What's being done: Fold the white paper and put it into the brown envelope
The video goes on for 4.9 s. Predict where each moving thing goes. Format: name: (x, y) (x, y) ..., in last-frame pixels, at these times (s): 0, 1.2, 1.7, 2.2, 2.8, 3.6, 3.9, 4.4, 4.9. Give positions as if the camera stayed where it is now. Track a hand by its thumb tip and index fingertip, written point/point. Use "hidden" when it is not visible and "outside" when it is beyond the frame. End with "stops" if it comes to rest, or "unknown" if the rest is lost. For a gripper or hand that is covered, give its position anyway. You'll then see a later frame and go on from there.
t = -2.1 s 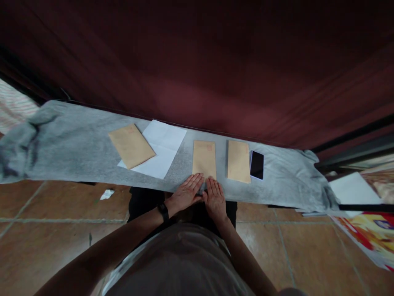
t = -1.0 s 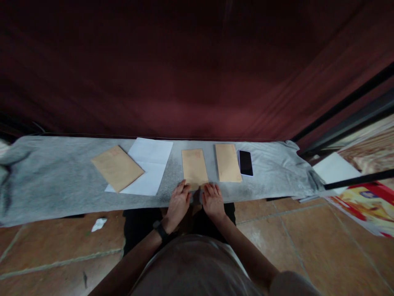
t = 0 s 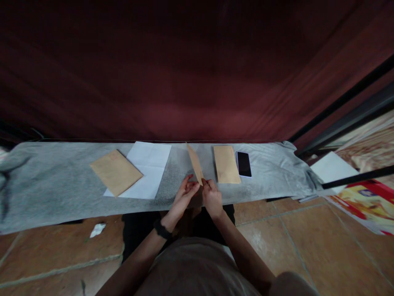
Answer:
brown envelope: (195, 164) (215, 163) (228, 164) stops
left hand: (198, 185)/(193, 177) (194, 191)/(191, 186) (196, 193)/(193, 189) (195, 193)/(194, 190) (193, 194)/(193, 191) (156, 188)/(157, 186) (153, 186)/(153, 187) stops
right hand: (204, 188)/(201, 180) (220, 180)/(222, 186) (232, 177)/(235, 185) unknown

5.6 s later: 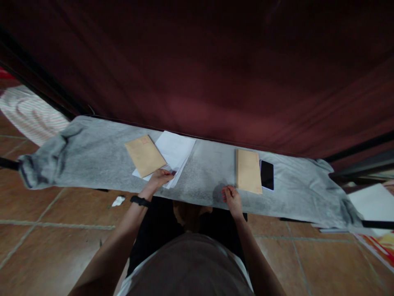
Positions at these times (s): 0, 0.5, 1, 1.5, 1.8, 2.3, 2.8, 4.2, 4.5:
white paper sheet: (169, 155) (169, 156) (168, 156) (168, 156) (167, 156) (185, 159) (212, 171) stops
left hand: (173, 177)/(172, 180) (175, 178)/(173, 180) (172, 185)/(172, 176) (167, 182)/(168, 185) (164, 183)/(164, 177) (171, 186)/(177, 174) (190, 196)/(197, 191) (205, 183)/(202, 170) (210, 170)/(211, 161)
right hand: (225, 188)/(223, 190) (188, 182)/(185, 184) (177, 186)/(173, 182) (173, 185)/(169, 184) (174, 183)/(171, 184) (203, 180)/(200, 179) (233, 201)/(227, 197) (216, 173)/(219, 165) (213, 166)/(213, 158)

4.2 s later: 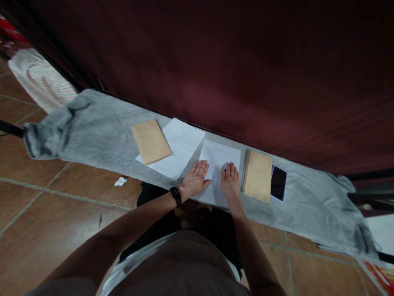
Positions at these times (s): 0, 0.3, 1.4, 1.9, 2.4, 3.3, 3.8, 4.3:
left hand: (210, 181)/(208, 166) (217, 168)/(219, 159) (218, 155)/(219, 146) (215, 156)/(215, 146) (209, 182)/(210, 169) (207, 201)/(216, 191) (210, 194)/(216, 184) (205, 191)/(208, 177)
right hand: (223, 172)/(227, 163) (221, 164)/(222, 156) (224, 154)/(228, 147) (228, 157)/(234, 150) (217, 185)/(222, 174) (217, 204)/(219, 190) (216, 195)/(218, 182) (222, 195)/(227, 183)

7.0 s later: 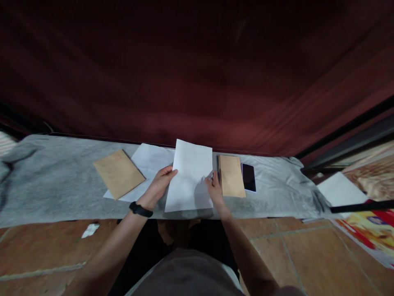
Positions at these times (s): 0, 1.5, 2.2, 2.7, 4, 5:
white paper sheet: (191, 174) (191, 185) (192, 185) (192, 185) (191, 183) (191, 187)
left hand: (180, 172)/(179, 173) (170, 194)/(181, 188) (199, 180)/(198, 170) (197, 207)/(201, 195) (171, 192)/(169, 197) (173, 204)/(176, 203)
right hand: (207, 180)/(213, 170) (215, 214)/(204, 201) (208, 215)/(204, 201) (210, 215)/(203, 201) (210, 192)/(209, 194) (208, 205)/(203, 201)

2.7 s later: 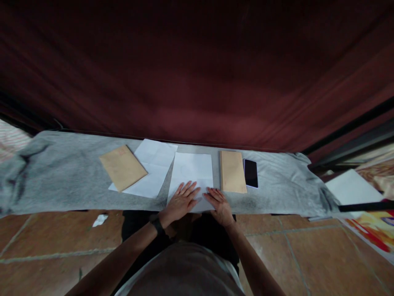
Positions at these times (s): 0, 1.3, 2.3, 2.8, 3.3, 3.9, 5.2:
left hand: (197, 201)/(201, 189) (171, 186)/(169, 190) (173, 198)/(176, 196) (175, 177)/(169, 184) (175, 175)/(172, 179) (175, 175)/(172, 177) (191, 177)/(190, 166)
right hand: (210, 209)/(203, 196) (210, 187)/(209, 189) (207, 200)/(203, 196) (209, 183)/(211, 183) (209, 181)/(214, 174) (203, 177)/(206, 168) (202, 176)/(205, 167)

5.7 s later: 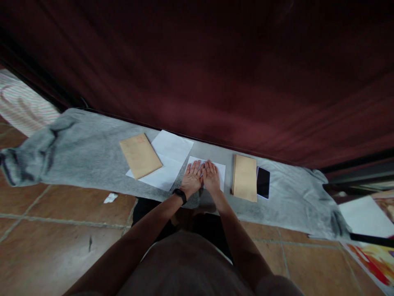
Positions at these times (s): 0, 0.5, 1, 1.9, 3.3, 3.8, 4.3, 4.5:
left hand: (203, 177)/(203, 166) (201, 175)/(201, 164) (210, 173)/(208, 162) (199, 173)/(199, 163) (198, 195)/(203, 182) (192, 195)/(192, 179) (199, 196)/(204, 183) (198, 196)/(199, 182)
right hand: (205, 171)/(205, 163) (212, 172)/(215, 164) (212, 173)/(215, 163) (202, 178)/(204, 168) (201, 194)/(205, 182) (213, 198)/(220, 186) (203, 197)/(206, 184) (206, 199)/(212, 186)

